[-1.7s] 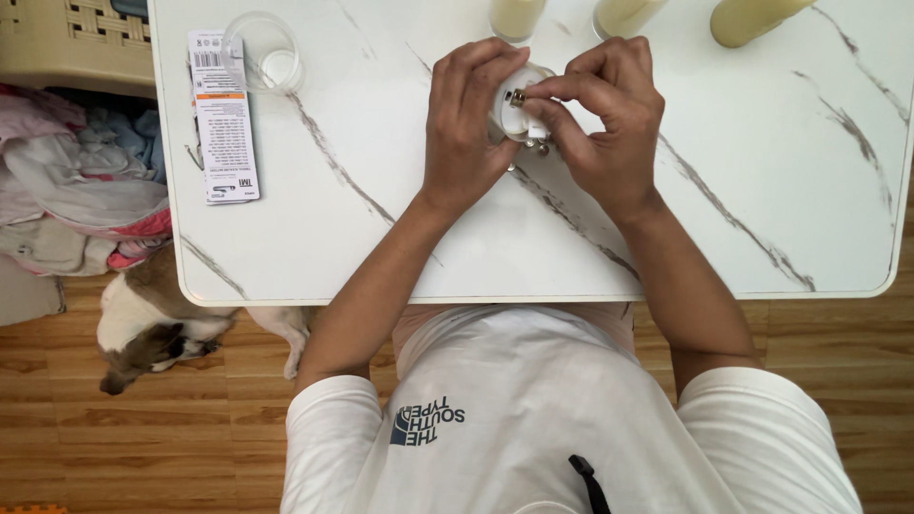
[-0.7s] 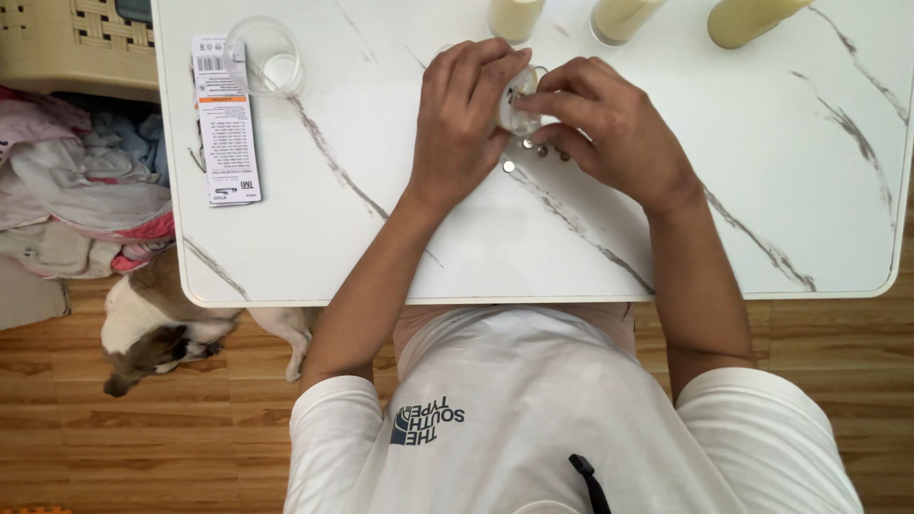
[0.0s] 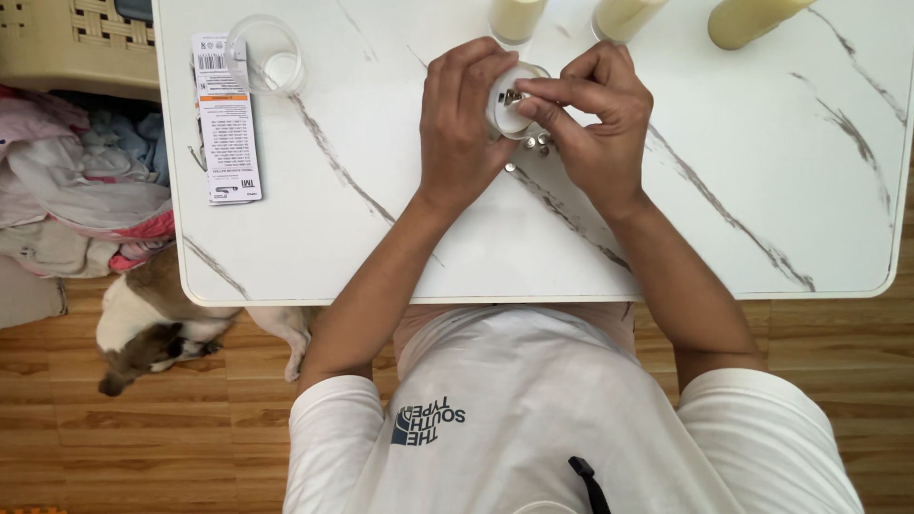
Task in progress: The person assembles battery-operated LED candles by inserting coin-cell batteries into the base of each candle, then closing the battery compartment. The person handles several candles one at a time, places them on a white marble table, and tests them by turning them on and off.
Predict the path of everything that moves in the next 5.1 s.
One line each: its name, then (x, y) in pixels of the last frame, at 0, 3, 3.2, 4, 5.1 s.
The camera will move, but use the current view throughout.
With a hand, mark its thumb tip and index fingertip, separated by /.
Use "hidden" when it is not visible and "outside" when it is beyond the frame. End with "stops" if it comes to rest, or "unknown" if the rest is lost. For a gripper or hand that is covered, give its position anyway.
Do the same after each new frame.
cream LED candle in clear glass: (514, 100) (398, 19) stops
cream LED candle in clear glass: (516, 19) hidden hidden (518, 82) (484, 54)
left hand: (531, 104)/(509, 56) (421, 48)/(415, 23) (494, 69)/(447, 11) (528, 111)/(520, 31) (495, 86)/(468, 12)

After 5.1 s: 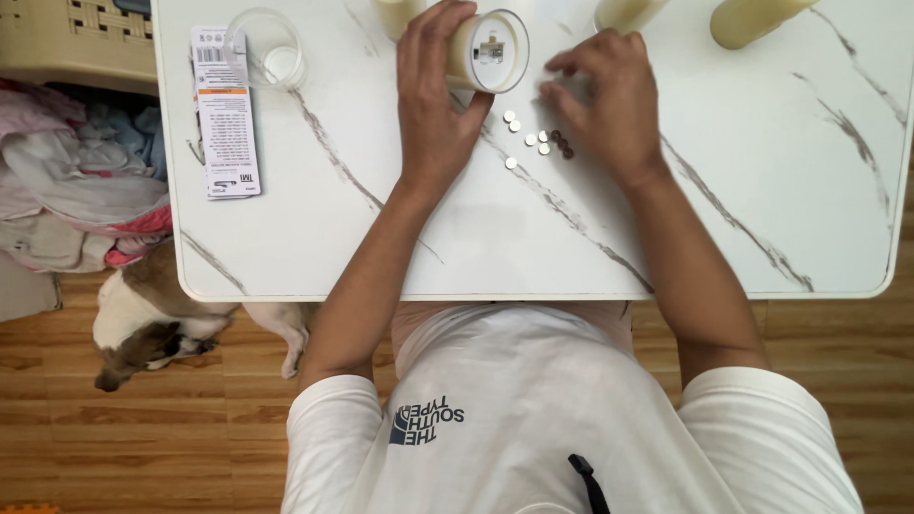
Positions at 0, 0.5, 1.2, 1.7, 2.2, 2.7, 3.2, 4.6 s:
cream LED candle in clear glass: (486, 51) (491, 60) (509, 93) (486, 67) (496, 75) (506, 92) (491, 69) (516, 97)
silver coin-cell battery: (508, 116) (506, 121) (516, 95) (489, 79) (499, 85) (496, 83) (494, 81) hidden
silver coin-cell battery: (514, 126) (514, 126) (514, 126) (514, 126) (523, 130) (515, 93) (490, 77) hidden
silver coin-cell battery: (530, 140) (530, 140) (530, 140) (530, 140) (529, 139) (529, 138) (529, 137) (524, 94)
left hand: (496, 84)/(470, 8) (500, 85)/(477, 15) (495, 119)/(512, 60) (479, 99)/(477, 31) (483, 105)/(488, 38) (498, 124)/(510, 61) (481, 105)/(483, 36) (519, 139)/(525, 58)
right hand: (549, 94)/(555, 80) (509, 126)/(517, 118) (526, 109)/(529, 99) (538, 116)/(543, 106) (529, 122)/(538, 112) (533, 99)/(531, 94) (536, 151)/(538, 134) (552, 98)/(542, 97)

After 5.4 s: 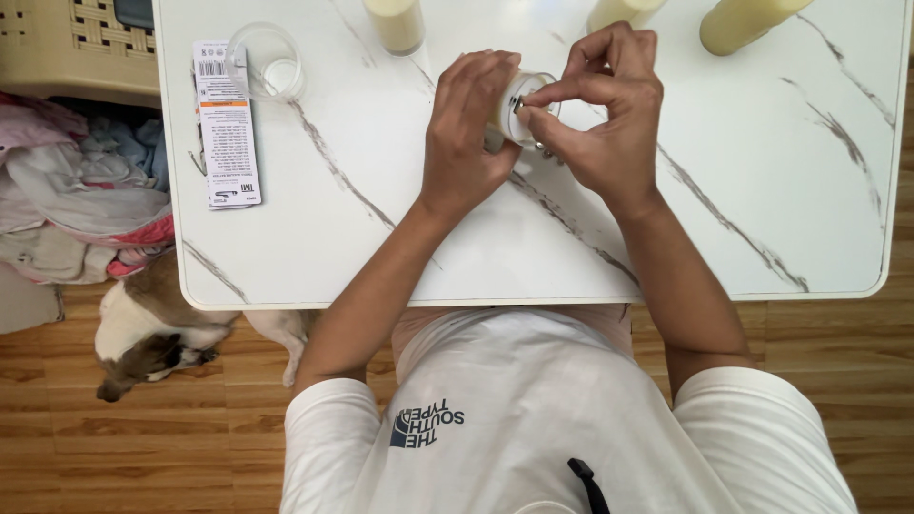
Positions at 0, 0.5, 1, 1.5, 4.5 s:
cream LED candle in clear glass: (520, 109) (494, 102) (496, 96) (501, 102) (503, 23)
small white battery cover: (542, 99) (542, 99) (545, 103) (510, 97) hidden
silver coin-cell battery: (520, 104) (487, 100) (489, 90) hidden hidden
left hand: (516, 129)/(515, 61) (514, 119)/(496, 52) (509, 110)/(497, 45) (511, 104)/(504, 52) (522, 113)/(518, 107)
right hand: (527, 114)/(534, 103) (550, 80)/(556, 57) (542, 98)/(554, 82) (511, 102)/(517, 83) (614, 17)/outside

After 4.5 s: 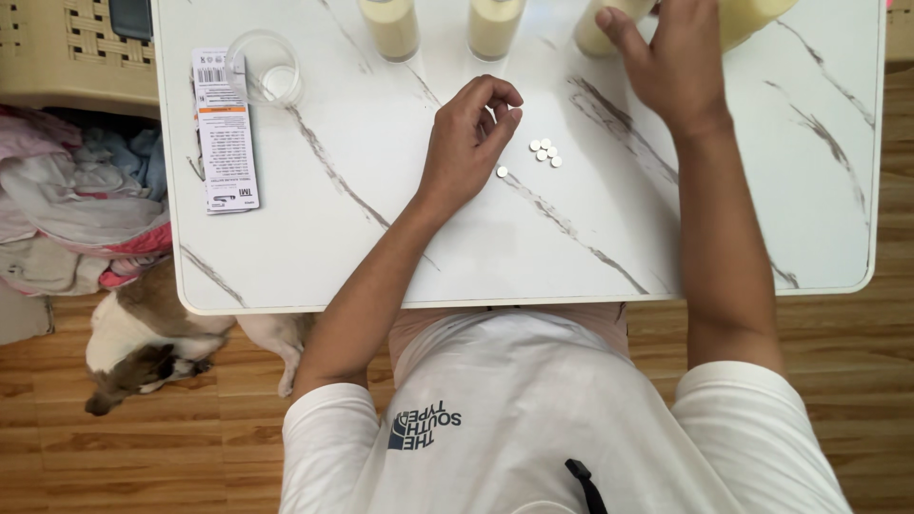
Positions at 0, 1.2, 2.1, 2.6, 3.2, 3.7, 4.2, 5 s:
cream LED candle in clear glass: (606, 24) (498, 104) (507, 96) (517, 113) (506, 100) (516, 109) stops
silver coin-cell battery: (546, 143) (552, 141) (565, 84) (523, 117) (506, 109) (517, 118) stops
silver coin-cell battery: (534, 144) (534, 144) (534, 144) (535, 144) (536, 143) (527, 106) (505, 106) (508, 108)
left hand: (517, 113)/(513, 108) (523, 126)/(496, 72) (514, 118)/(509, 50) (510, 130)/(520, 68) (511, 119)/(505, 55) (516, 125)/(519, 64) (510, 126)/(508, 58) (509, 129)/(512, 61)
right hand: (605, 19)/outside (560, 136)/(556, 119) (557, 96)/(575, 84) (531, 123)/(537, 115) (536, 147)/(538, 135) (541, 105)/(543, 101) (577, 120)/(567, 108) (560, 152)/(566, 142)

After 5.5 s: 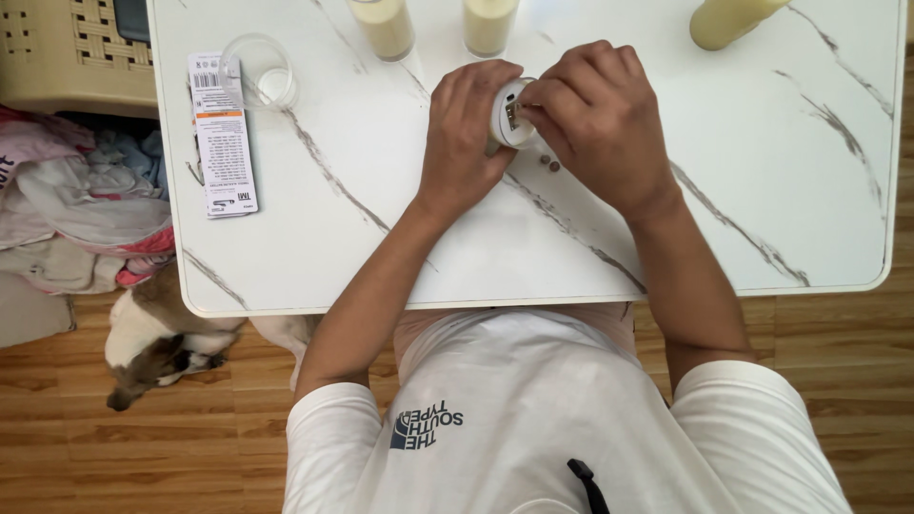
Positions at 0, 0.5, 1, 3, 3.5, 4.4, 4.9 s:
cream LED candle in clear glass: (510, 114) (505, 108) (490, 95) (586, 25) stops
tall yellow LED candle: (731, 20) (731, 20) (731, 20) (729, 19) (730, 14) (512, 101) (511, 104)
silver coin-cell battery: (517, 107) (505, 105) (486, 92) hidden hidden hidden hidden
left hand: (513, 135)/(514, 69) (524, 138)/(507, 66) (533, 122)/(486, 52) (511, 112)/(515, 89) (509, 113)/(512, 86) (521, 139)/(517, 56) (519, 137)/(523, 59)
right hand: (530, 114)/(537, 104) (525, 111)/(521, 109) (555, 89)/(530, 75) (706, 23)/outside outside (564, 82)/(568, 71) (533, 106)/(532, 99)

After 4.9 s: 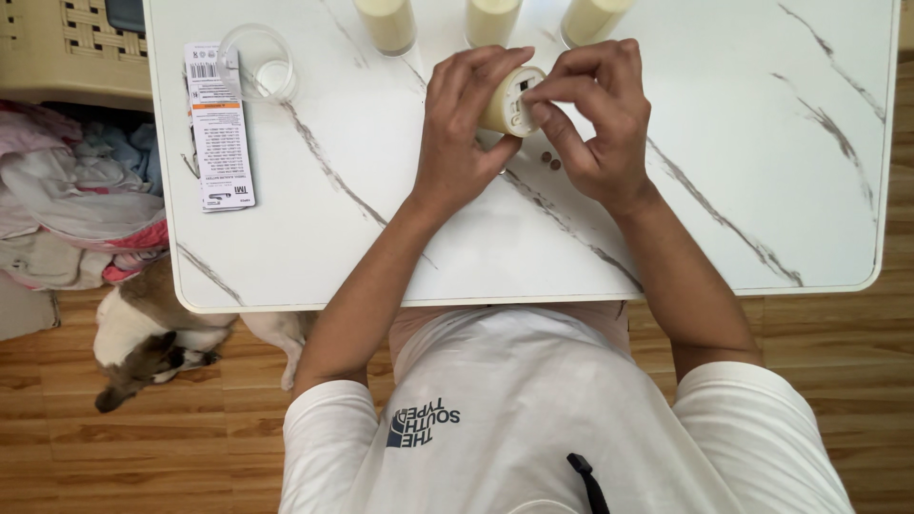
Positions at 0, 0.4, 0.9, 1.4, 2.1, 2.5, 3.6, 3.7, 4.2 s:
tall yellow LED candle: (513, 101) (512, 127) (506, 124) (481, 91) (488, 93) (485, 93) (486, 88) (488, 89) (500, 100)
silver coin-cell battery: (546, 157) (546, 157) (546, 157) (546, 157) (533, 160) (535, 99) (488, 103) (491, 103) (503, 111)
silver coin-cell battery: (556, 164) (556, 164) (556, 164) (556, 164) (556, 164) (556, 164) (562, 162) (557, 161) (543, 99)
left hand: (518, 135)/(526, 56) (518, 165)/(530, 84) (511, 162)/(525, 91) (487, 126)/(472, 51) (494, 126)/(496, 58) (506, 115)/(487, 48) (516, 109)/(488, 46) (515, 112)/(489, 47) (504, 127)/(502, 61)
right hand: (534, 104)/(534, 97) (544, 113)/(529, 115) (523, 136)/(543, 115) (541, 119)/(550, 101) (531, 169)/(538, 152) (523, 116)/(542, 99) (564, 172)/(564, 149) (562, 173)/(564, 153) (535, 112)/(545, 96)

